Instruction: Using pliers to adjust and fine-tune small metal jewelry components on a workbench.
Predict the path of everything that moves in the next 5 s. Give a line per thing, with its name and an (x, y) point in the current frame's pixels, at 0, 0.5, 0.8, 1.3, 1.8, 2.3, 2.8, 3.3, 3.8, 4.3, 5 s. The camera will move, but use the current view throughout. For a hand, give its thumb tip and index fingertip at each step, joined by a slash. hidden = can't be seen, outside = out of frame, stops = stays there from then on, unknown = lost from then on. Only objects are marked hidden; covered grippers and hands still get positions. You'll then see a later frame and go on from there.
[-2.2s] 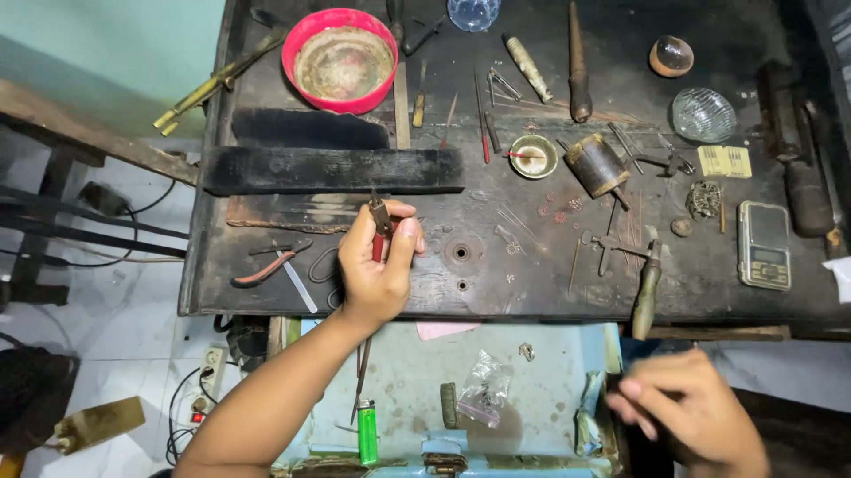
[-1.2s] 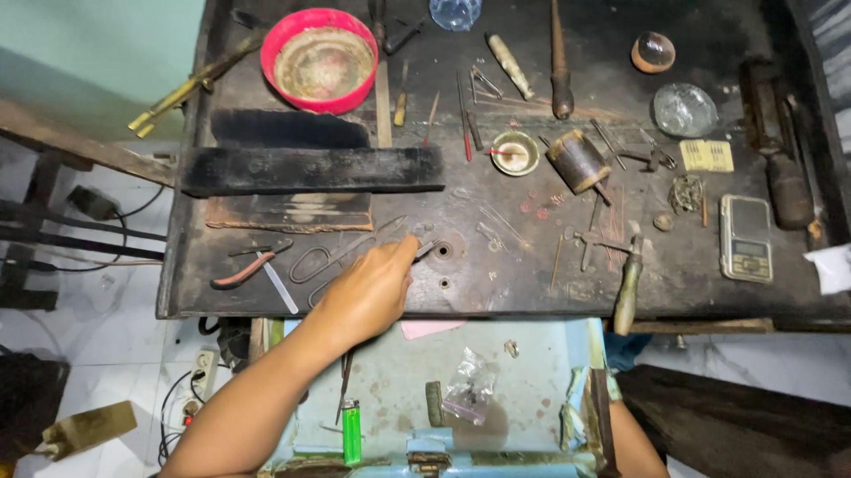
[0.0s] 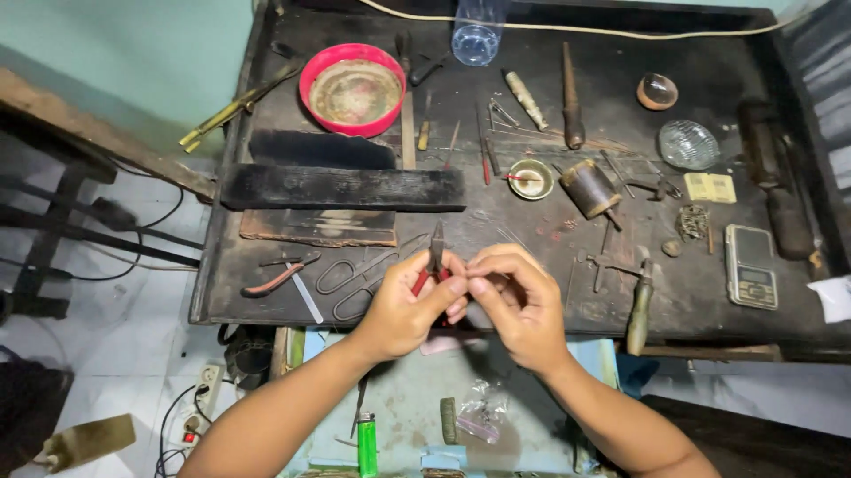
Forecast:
red-handled pliers: (435, 259) (444, 267) (448, 288) (450, 307) (497, 326) (497, 324) (490, 322) (491, 327) stops
small metal jewelry piece: hidden (491, 274) (481, 284) (492, 302) (522, 294) (521, 291) (518, 292) (520, 296) (521, 298) (521, 298) (527, 292)
left hand: (464, 281)/(467, 275) (473, 281)/(470, 263) (473, 283)/(476, 278) (482, 307)/(479, 299) (504, 337)/(520, 333) (507, 340)/(513, 334) (501, 333)/(511, 329) (498, 336)/(507, 335) (499, 338)/(509, 336) stops
right hand: (472, 278)/(470, 270) (502, 267)/(501, 262) (492, 282)/(506, 272) (510, 296)/(510, 296) (544, 276)/(542, 275) (537, 276)/(535, 275) (530, 278)/(531, 276) (525, 285)/(517, 291) (527, 286)/(519, 295) (526, 285)/(522, 296) (532, 279)/(524, 286)

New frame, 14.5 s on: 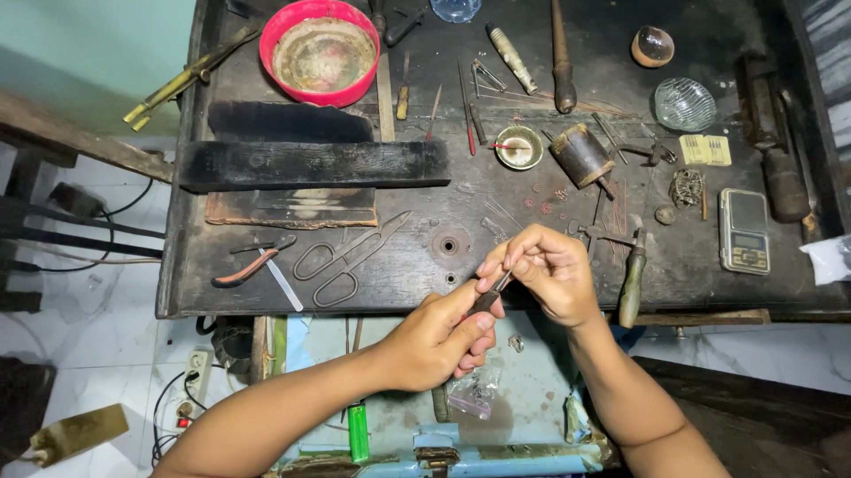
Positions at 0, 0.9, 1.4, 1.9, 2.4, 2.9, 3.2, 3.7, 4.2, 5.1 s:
left hand: (489, 318)/(496, 318) (491, 318)/(500, 315) (493, 321)/(507, 315) (495, 319)/(511, 300) (493, 318)/(502, 314) (489, 315)/(498, 315) (487, 315)/(493, 318) (488, 318)/(484, 327) (488, 316)/(480, 328) (487, 313)/(492, 319)

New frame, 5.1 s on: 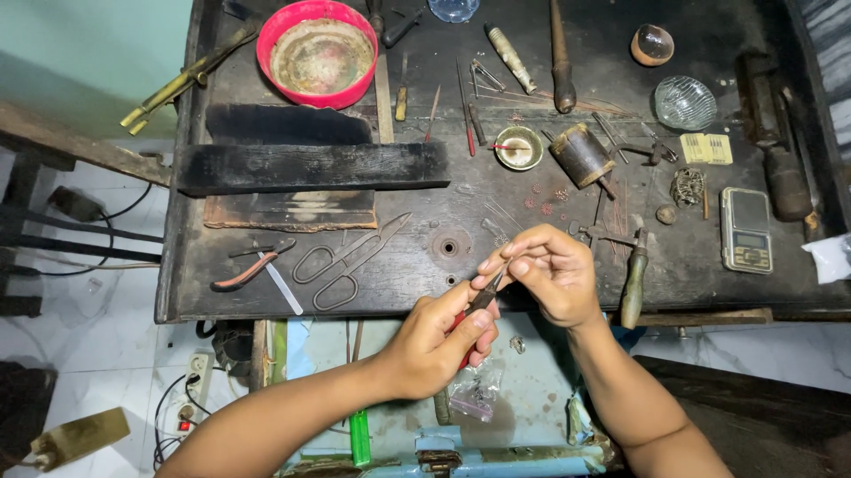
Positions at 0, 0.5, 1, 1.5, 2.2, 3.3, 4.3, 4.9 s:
right hand: (513, 266)/(505, 256) (519, 252)/(511, 256) (516, 253)/(506, 251) (518, 253)/(511, 256) (518, 253)/(510, 258) (507, 271)/(508, 269) (505, 260)/(500, 239) (510, 250)/(504, 241)

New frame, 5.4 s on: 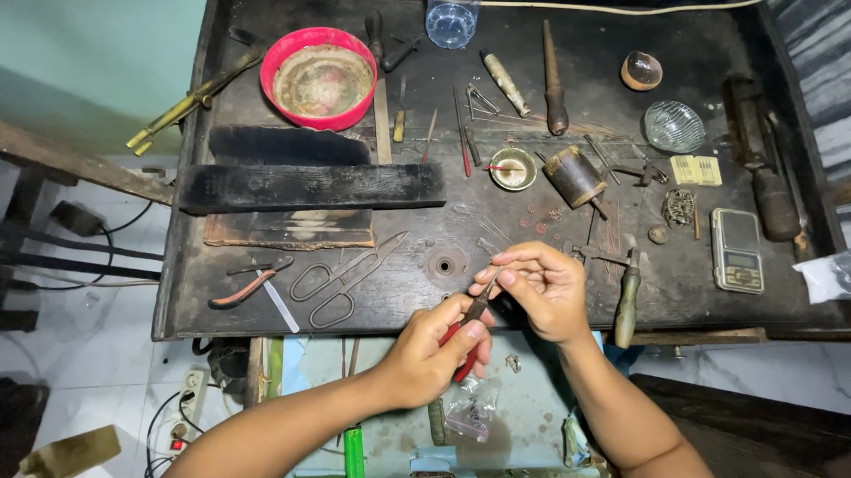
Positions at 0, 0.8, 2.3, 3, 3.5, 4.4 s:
red-handled pliers: (473, 312) (472, 314) (444, 290) (477, 313) (474, 314) (479, 323)
small metal jewelry piece: (495, 276) (493, 280) (483, 272) (501, 268) (501, 272) (501, 300)
left hand: (481, 326)/(487, 327) (481, 326)/(487, 327) (466, 300)/(473, 302) (481, 322)/(491, 334) (481, 325)/(488, 335) (485, 335)/(475, 362)
right hand: (500, 272)/(495, 263) (499, 279)/(496, 274) (491, 274)/(487, 264) (510, 266)/(505, 258) (509, 271)/(501, 262) (506, 287)/(498, 301)

